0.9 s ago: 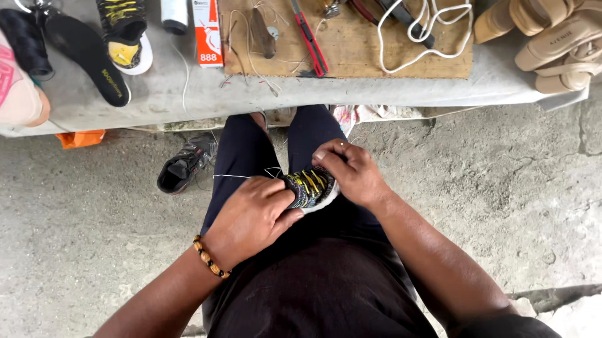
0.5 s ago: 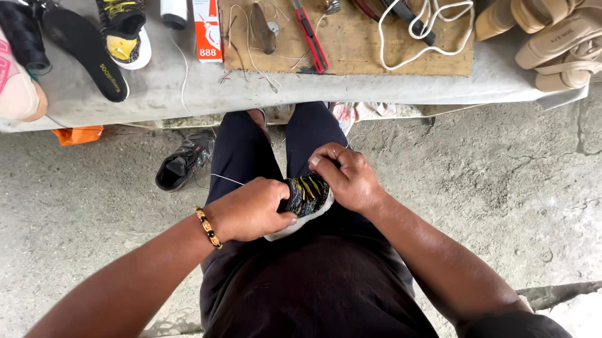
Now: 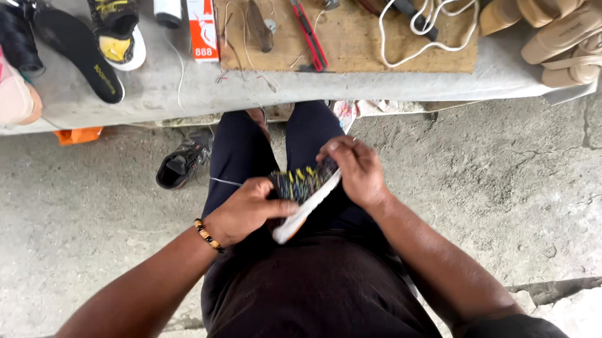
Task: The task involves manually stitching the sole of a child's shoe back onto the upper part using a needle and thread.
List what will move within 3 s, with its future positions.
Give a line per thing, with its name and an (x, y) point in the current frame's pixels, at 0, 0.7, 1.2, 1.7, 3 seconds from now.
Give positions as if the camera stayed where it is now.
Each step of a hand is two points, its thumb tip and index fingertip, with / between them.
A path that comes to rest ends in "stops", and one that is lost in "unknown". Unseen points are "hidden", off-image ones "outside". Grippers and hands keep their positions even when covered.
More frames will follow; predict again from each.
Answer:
child's black knit sneaker with yellow laces: (303, 192) (307, 190) (312, 197) (306, 204) (312, 191)
stitching awl with dark handle: hidden hidden (352, 178) (344, 188) (356, 193)
white stitching thread: (227, 182) (232, 184) (235, 192) (223, 211) (233, 196)
left hand: (300, 204)/(301, 197) (314, 211)/(316, 205) (323, 219)/(324, 215) (308, 231)/(302, 236) (317, 219)/(309, 218)
right hand: (328, 141)/(315, 151) (331, 137)/(325, 138) (338, 180)/(338, 172) (336, 179)/(330, 182) (350, 191)/(339, 174)

